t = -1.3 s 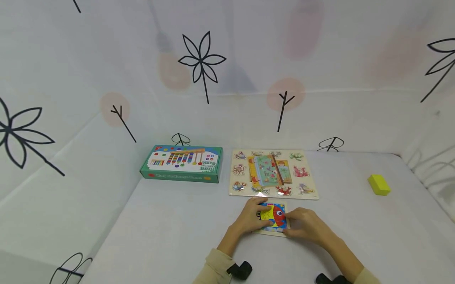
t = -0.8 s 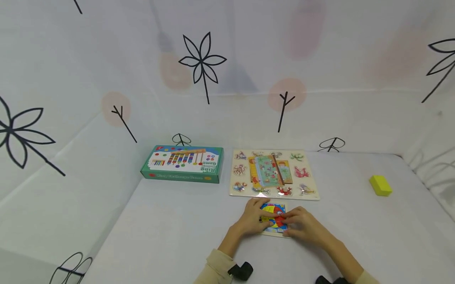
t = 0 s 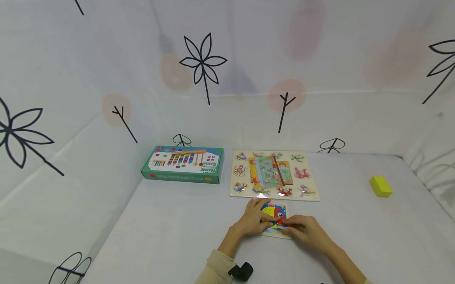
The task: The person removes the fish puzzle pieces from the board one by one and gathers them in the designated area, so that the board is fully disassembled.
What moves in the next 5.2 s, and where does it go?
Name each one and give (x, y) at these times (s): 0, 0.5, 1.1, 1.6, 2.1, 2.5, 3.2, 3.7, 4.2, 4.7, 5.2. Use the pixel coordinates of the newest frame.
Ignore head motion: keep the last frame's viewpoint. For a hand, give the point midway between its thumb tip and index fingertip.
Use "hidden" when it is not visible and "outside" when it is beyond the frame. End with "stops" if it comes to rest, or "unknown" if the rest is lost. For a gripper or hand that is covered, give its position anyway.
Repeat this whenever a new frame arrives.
red and pale blue corner puzzle piece: (282, 224) (300, 224) (347, 232) (349, 234) (349, 233) (356, 236) stops
right hand: (290, 227) (310, 224) (357, 231) (357, 234) (357, 234) (365, 236) (363, 233) (327, 214) (291, 220) (288, 224) (288, 222)

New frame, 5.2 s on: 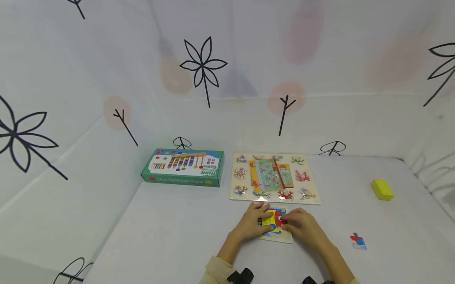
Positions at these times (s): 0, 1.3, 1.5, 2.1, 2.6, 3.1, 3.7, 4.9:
red fish-face edge puzzle piece: (282, 221) (281, 218) (281, 219) (301, 218) (348, 215) (352, 220) (352, 222) (354, 225)
right hand: (288, 225) (290, 219) (289, 222) (311, 219) (357, 216) (363, 221) (363, 222) (366, 225)

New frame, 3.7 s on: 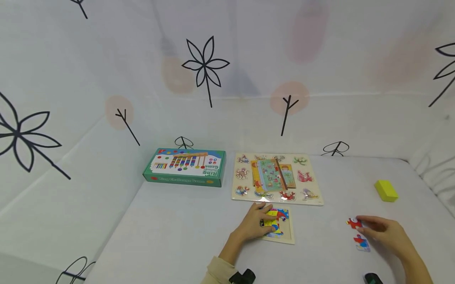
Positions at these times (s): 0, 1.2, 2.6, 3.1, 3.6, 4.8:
right hand: (366, 224) (370, 227) (293, 213) stops

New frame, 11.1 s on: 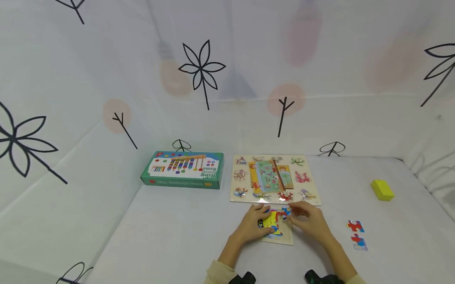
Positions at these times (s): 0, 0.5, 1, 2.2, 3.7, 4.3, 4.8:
blue corner puzzle piece with red patch: (287, 211) (331, 201) (349, 205) (348, 211) stops
right hand: (296, 213) (343, 201) (361, 204) (355, 209) (358, 207) (310, 211) (285, 225)

